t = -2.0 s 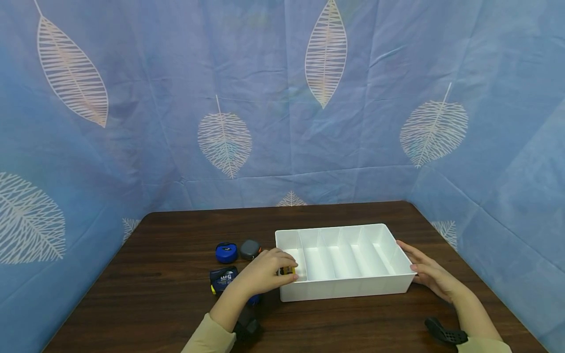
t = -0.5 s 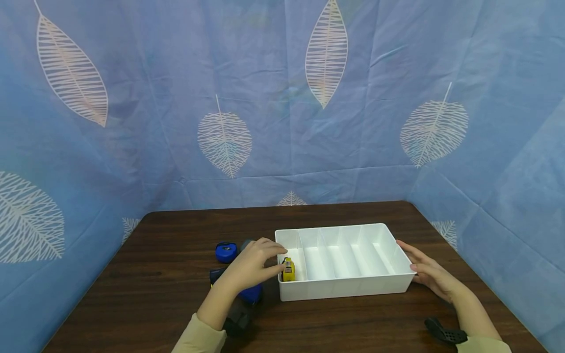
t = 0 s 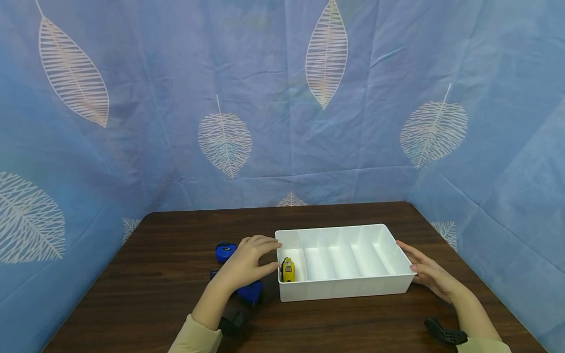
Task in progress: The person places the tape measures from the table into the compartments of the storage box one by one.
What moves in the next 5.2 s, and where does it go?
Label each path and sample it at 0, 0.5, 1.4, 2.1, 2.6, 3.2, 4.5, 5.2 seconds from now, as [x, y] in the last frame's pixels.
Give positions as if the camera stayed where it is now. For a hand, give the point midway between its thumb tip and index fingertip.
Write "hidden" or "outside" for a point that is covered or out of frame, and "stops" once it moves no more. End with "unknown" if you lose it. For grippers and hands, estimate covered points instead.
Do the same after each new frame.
left hand: [288, 256] [281, 252] [268, 246] [257, 242] [252, 243] unknown

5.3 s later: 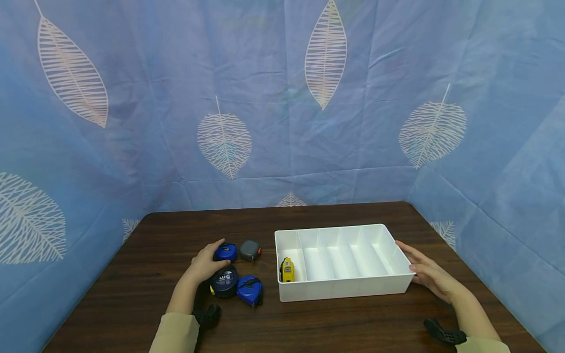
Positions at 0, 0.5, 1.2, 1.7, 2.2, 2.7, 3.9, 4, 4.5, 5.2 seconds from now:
round blue tape measure: [226, 253] [226, 253] [226, 254] [225, 254] [224, 251] [224, 247] [227, 241] [227, 240] [228, 239] [229, 235]
left hand: [233, 250] [234, 250] [234, 252] [233, 252] [232, 248] [233, 245] [236, 240] [237, 239] [237, 237] [239, 234]

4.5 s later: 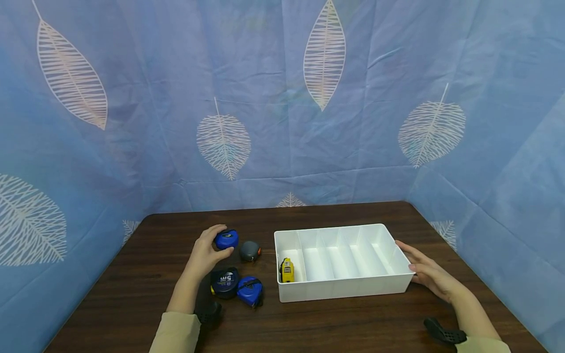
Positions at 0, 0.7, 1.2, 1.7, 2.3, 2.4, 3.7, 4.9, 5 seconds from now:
round blue tape measure: [227, 239] [229, 236] [232, 235] [237, 234] [245, 234] [246, 235] [276, 241] [302, 245] [304, 245]
left hand: [237, 238] [238, 234] [243, 234] [248, 233] [256, 234] [258, 234] [288, 241] [314, 245] [316, 246]

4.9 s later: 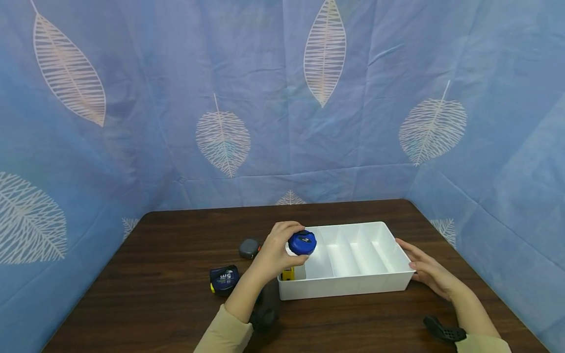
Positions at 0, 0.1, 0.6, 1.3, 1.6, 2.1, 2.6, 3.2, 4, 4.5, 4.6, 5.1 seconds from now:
round blue tape measure: [302, 243] [304, 244] [310, 250] [314, 259] [314, 261] [314, 263] [316, 264] [314, 273] stops
left hand: [314, 244] [315, 244] [321, 251] [325, 259] [326, 261] [327, 262] [329, 263] [329, 273] [329, 274] [327, 273] stops

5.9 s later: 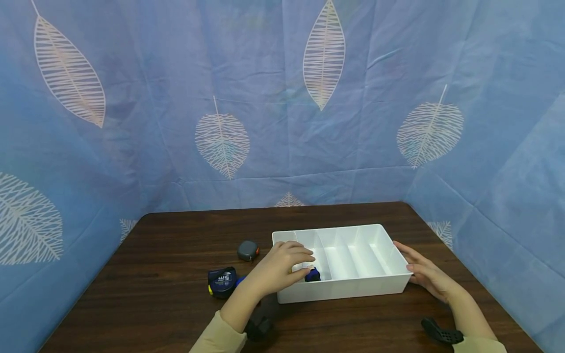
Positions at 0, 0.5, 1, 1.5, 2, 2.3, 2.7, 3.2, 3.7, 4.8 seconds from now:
left hand: [319, 266] [316, 264] [308, 263] [296, 263] [283, 263] [274, 262] [264, 264] [250, 262] [242, 262] [233, 269]

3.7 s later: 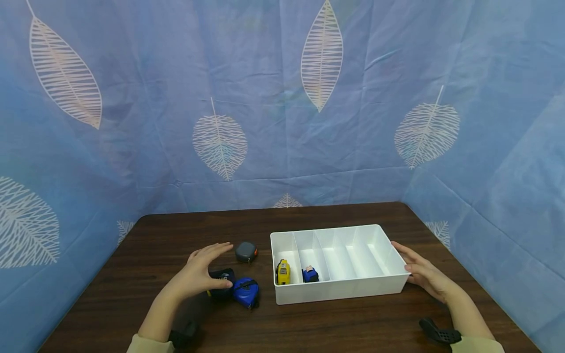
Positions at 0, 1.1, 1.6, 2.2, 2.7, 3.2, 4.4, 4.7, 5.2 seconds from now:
navy and black 5m tape measure: [222, 281] [222, 281] [222, 281] [220, 283] [220, 283] [221, 283] [220, 280] [219, 277] [219, 269]
left hand: [240, 264] [231, 271] [229, 274] [229, 281] [229, 283] [229, 283] [227, 282] [227, 279] [227, 270]

